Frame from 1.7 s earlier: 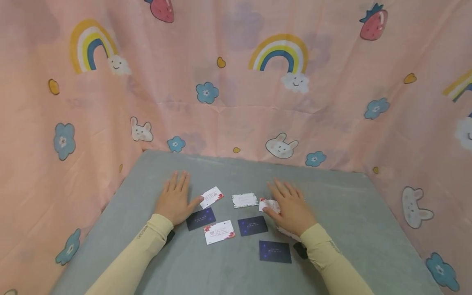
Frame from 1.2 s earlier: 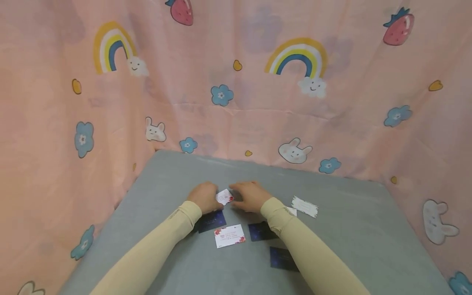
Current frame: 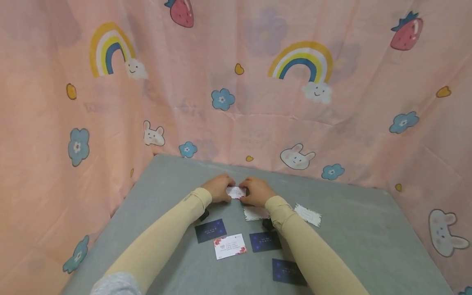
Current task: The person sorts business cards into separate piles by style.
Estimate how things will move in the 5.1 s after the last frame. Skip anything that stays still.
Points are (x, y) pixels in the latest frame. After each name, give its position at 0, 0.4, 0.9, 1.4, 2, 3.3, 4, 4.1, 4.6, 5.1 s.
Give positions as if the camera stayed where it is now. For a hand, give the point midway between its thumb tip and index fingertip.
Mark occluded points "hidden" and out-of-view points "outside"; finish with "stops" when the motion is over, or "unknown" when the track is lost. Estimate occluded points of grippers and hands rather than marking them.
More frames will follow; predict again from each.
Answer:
white business card with red flowers: (230, 246) (230, 246) (232, 245) (232, 244) (235, 203) (235, 192) (235, 192) (235, 192) (235, 192) hidden
white business card with red flowers: (292, 225) (292, 225) (292, 225) (292, 225) hidden hidden (290, 222) (291, 222) (282, 216) (234, 193)
left hand: (240, 192) (239, 192) (231, 241) (229, 245) (233, 204) (236, 192) (289, 217) (289, 218) (280, 212) (238, 190)
right hand: (246, 193) (248, 196) (245, 239) (246, 243) (250, 200) (246, 192) (297, 220) (298, 221) (290, 215) (248, 193)

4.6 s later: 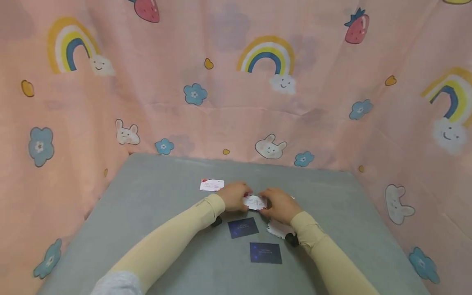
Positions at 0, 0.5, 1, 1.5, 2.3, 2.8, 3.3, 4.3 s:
white business card with red flowers: (255, 202) (210, 185) stops
dark blue business card: (186, 221) (186, 221) (186, 221) (186, 221) (191, 220) (191, 221) (235, 193) (244, 186)
left hand: (256, 200) (215, 183) (214, 183) (214, 183) (194, 221) (194, 224) (238, 190) (245, 185)
right hand: (265, 203) (226, 185) (222, 184) (223, 184) (213, 211) (204, 216) (246, 192) (256, 188)

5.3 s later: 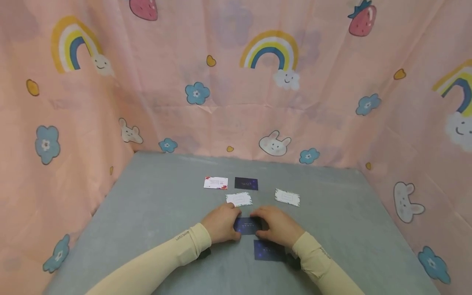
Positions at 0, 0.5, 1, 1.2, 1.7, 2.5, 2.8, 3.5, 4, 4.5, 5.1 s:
dark blue business card: (248, 225) (248, 226) (249, 196) (249, 185) (248, 184) (246, 184) (246, 184) (245, 184) (245, 184) (245, 184) hidden
dark blue business card: (268, 251) (268, 251) (268, 251) (268, 251) (268, 251) (268, 251) (268, 251) (268, 249) (268, 249) (252, 214) (246, 184)
left hand: (245, 225) (246, 225) (248, 195) (250, 184) (248, 182) (246, 184) (246, 184) (266, 245) (265, 245) (252, 211) (245, 182)
right hand: (260, 224) (259, 224) (258, 197) (259, 185) (256, 183) (254, 184) (255, 184) (278, 244) (277, 247) (265, 214) (256, 184)

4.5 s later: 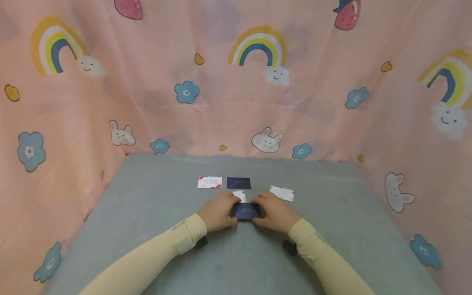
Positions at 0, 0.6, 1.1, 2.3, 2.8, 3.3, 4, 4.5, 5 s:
dark blue business card: (246, 211) (239, 181) (238, 182) (237, 178) stops
white business card with green leafy border: (282, 193) (282, 193) (282, 193) (282, 193) (282, 193) (282, 193) (288, 191) (276, 182) (272, 183)
left hand: (246, 209) (239, 180) (239, 182) (234, 195) (235, 195) (264, 193) (282, 191) (272, 182) (270, 184)
right hand: (259, 211) (250, 182) (248, 182) (243, 197) (244, 198) (273, 194) (294, 194) (284, 183) (282, 184)

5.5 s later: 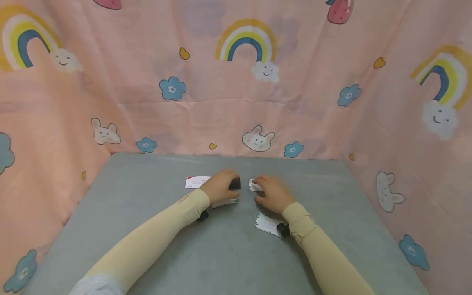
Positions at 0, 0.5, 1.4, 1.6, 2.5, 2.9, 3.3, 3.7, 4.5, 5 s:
white business card with green leafy border: (224, 202) (222, 198) (257, 186) (261, 185) (258, 185) (260, 185) (260, 184) (260, 184) (260, 184) hidden
white business card with green leafy border: (268, 225) (268, 225) (268, 225) (268, 225) (268, 225) (268, 225) (270, 223) (271, 224) (260, 191) (259, 186)
left hand: (246, 185) (223, 198) (258, 185) (263, 183) (261, 184) (263, 186) (272, 218) (273, 221) (263, 189) (261, 183)
right hand: (260, 188) (232, 198) (266, 186) (271, 184) (268, 184) (271, 189) (282, 223) (283, 228) (272, 192) (269, 186)

